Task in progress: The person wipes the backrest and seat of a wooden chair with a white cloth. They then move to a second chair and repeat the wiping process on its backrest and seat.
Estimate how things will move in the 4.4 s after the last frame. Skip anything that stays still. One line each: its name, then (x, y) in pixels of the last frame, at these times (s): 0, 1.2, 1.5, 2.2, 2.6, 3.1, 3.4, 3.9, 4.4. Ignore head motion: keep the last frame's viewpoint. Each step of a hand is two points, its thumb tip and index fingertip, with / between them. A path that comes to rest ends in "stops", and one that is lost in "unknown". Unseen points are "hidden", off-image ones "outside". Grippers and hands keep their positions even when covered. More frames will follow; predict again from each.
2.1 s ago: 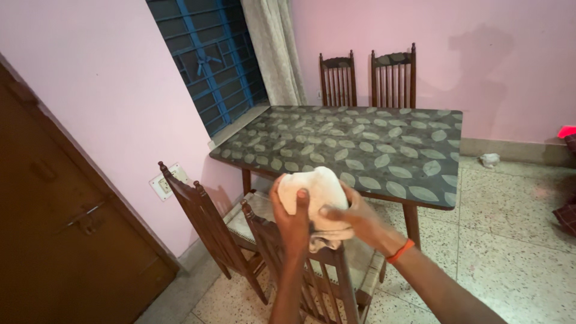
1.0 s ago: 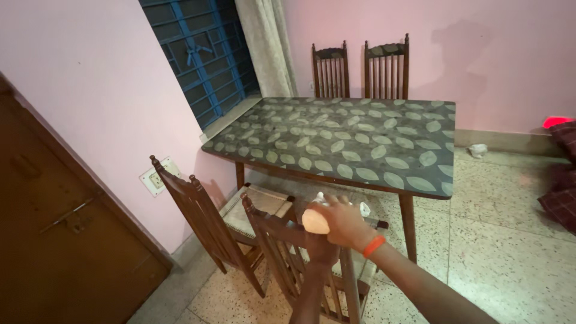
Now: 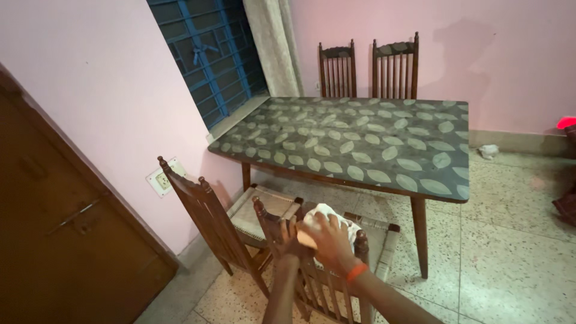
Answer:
white cloth: (328, 229) (324, 218) (339, 215) (339, 234) (309, 217) (301, 211) (299, 220) (315, 234) (307, 227)
left hand: (316, 253)/(300, 221) (324, 247)/(300, 224) (309, 226)/(280, 210) (289, 220)/(268, 229) (278, 223)/(264, 223) (282, 222)/(267, 221) (268, 230)/(265, 223) (276, 226)/(264, 225) (281, 227)/(270, 218)
right hand: (322, 245)/(302, 224) (323, 221)/(314, 211) (341, 216)/(330, 207) (336, 232)/(332, 237) (309, 220)/(302, 209) (299, 219)/(290, 204) (311, 236)/(290, 224) (332, 245)/(308, 240) (324, 242)/(304, 232)

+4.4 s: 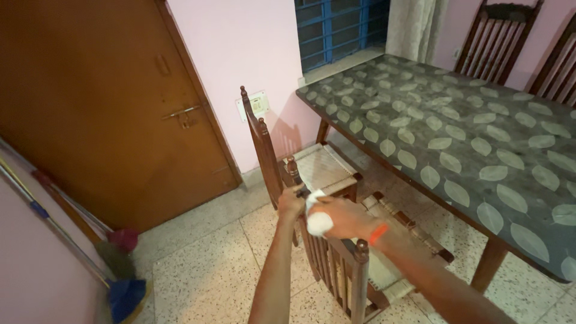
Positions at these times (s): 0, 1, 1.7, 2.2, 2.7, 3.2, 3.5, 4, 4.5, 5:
white cloth: (318, 215) (311, 207) (294, 181) (289, 182) (309, 189) (312, 192) (309, 189) (318, 197) (332, 208) (338, 201)
left hand: (307, 199)/(302, 186) (300, 190)/(296, 183) (282, 176)/(280, 168) (294, 157)/(295, 158) (293, 160)/(293, 162) (290, 162)/(292, 161) (292, 164)/(294, 162) (296, 165)/(291, 153) (304, 183)/(294, 190) (307, 177)/(290, 174)
right hand: (326, 239)/(312, 218) (316, 221)/(310, 192) (296, 192)/(295, 172) (285, 193)/(282, 176) (303, 198)/(305, 183) (304, 201)/(309, 184) (303, 197)/(310, 183) (317, 209)/(316, 188) (329, 217)/(328, 202) (338, 208)/(333, 202)

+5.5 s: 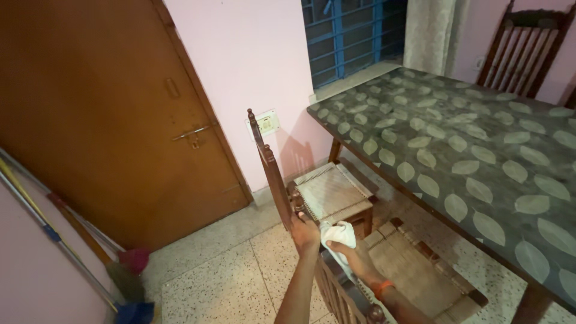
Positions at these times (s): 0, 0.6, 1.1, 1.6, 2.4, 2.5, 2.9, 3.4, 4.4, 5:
white cloth: (338, 240) (339, 244) (334, 265) (392, 302) (346, 299) (359, 297) (352, 294) (366, 314) (386, 315) (390, 323)
left hand: (302, 212)/(293, 211) (307, 211)/(295, 210) (312, 214)/(292, 213) (312, 216)/(290, 210) (312, 221)/(300, 212) (313, 219)/(301, 212) (321, 234)/(301, 221) (345, 287)/(333, 264) (351, 276)/(311, 253) (346, 266)/(306, 250)
right hand: (331, 244)/(333, 233) (331, 253)/(334, 230) (344, 288)/(331, 258) outside/(382, 279) (355, 320)/(342, 292) (352, 316)/(342, 301) (347, 305)/(352, 281) outside/(340, 312) (381, 312)/(385, 284) (381, 317)/(383, 301)

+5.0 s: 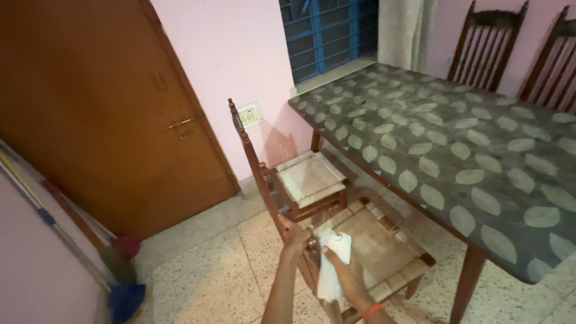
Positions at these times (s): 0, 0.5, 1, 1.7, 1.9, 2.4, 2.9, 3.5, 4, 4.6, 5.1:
white cloth: (332, 257) (334, 264) (333, 258) (325, 241) (311, 232) (296, 227) (296, 205) (275, 151) (244, 138) (233, 130) (231, 127)
left hand: (309, 227)/(276, 216) (311, 229)/(278, 217) (309, 226)/(278, 215) (312, 230)/(280, 215) (310, 226)/(279, 213) (318, 237)/(301, 228) (317, 231)/(301, 222) (267, 211)/(269, 211) (240, 167)/(244, 162) (246, 141)/(247, 133) (245, 144)/(247, 140)
right hand: (324, 251)/(330, 244) (328, 253)/(336, 243) (325, 246)/(334, 240) (316, 237)/(324, 226) (297, 234)/(305, 213) (282, 232)/(290, 211) (282, 197)/(287, 190) (271, 133)/(276, 133) (240, 122)/(247, 121) (225, 123)/(236, 112) (224, 129)/(230, 120)

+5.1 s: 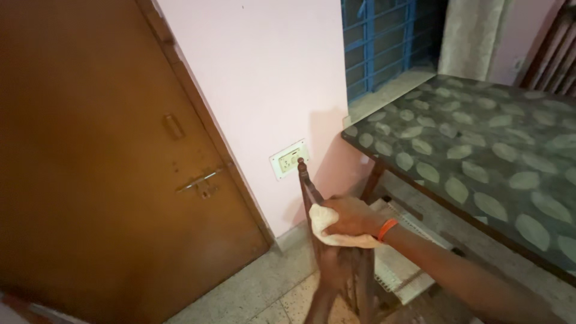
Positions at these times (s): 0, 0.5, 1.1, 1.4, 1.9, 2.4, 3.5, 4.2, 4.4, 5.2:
white cloth: (331, 227) (333, 230) (319, 203) (312, 199) (309, 195) (306, 198) (314, 199) (315, 231) (300, 196) (340, 207)
left hand: (347, 246)/(346, 237) (340, 240)/(337, 233) (326, 211)/(309, 184) (330, 221)/(312, 185) (334, 226)/(321, 198) (340, 230)/(321, 213) (307, 200)/(292, 200) (301, 208)/(299, 202) (291, 200)/(290, 193) (338, 210)/(312, 191)
right hand: (322, 234)/(322, 210) (332, 239)/(321, 211) (313, 207)/(312, 188) (309, 202)/(310, 182) (301, 193)/(301, 182) (300, 206)/(288, 192) (321, 249)/(317, 214) (325, 228)/(341, 237) (325, 227)/(343, 239) (347, 217)/(345, 203)

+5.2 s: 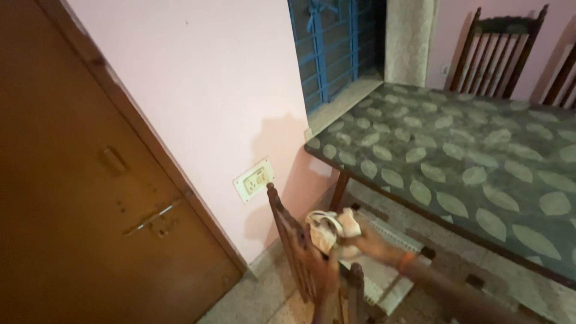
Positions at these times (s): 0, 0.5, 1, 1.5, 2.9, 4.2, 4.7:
white cloth: (330, 229) (302, 203) (312, 214) (340, 230) (420, 236) outside outside
left hand: (333, 236)/(302, 218) (303, 214)/(281, 201) (301, 212)/(284, 207) (311, 208)/(280, 183) (363, 239)/(357, 243) outside outside
right hand: (340, 238)/(335, 223) (305, 213)/(310, 197) (318, 229)/(311, 213) (348, 244)/(337, 224) (426, 245)/(416, 207) outside outside

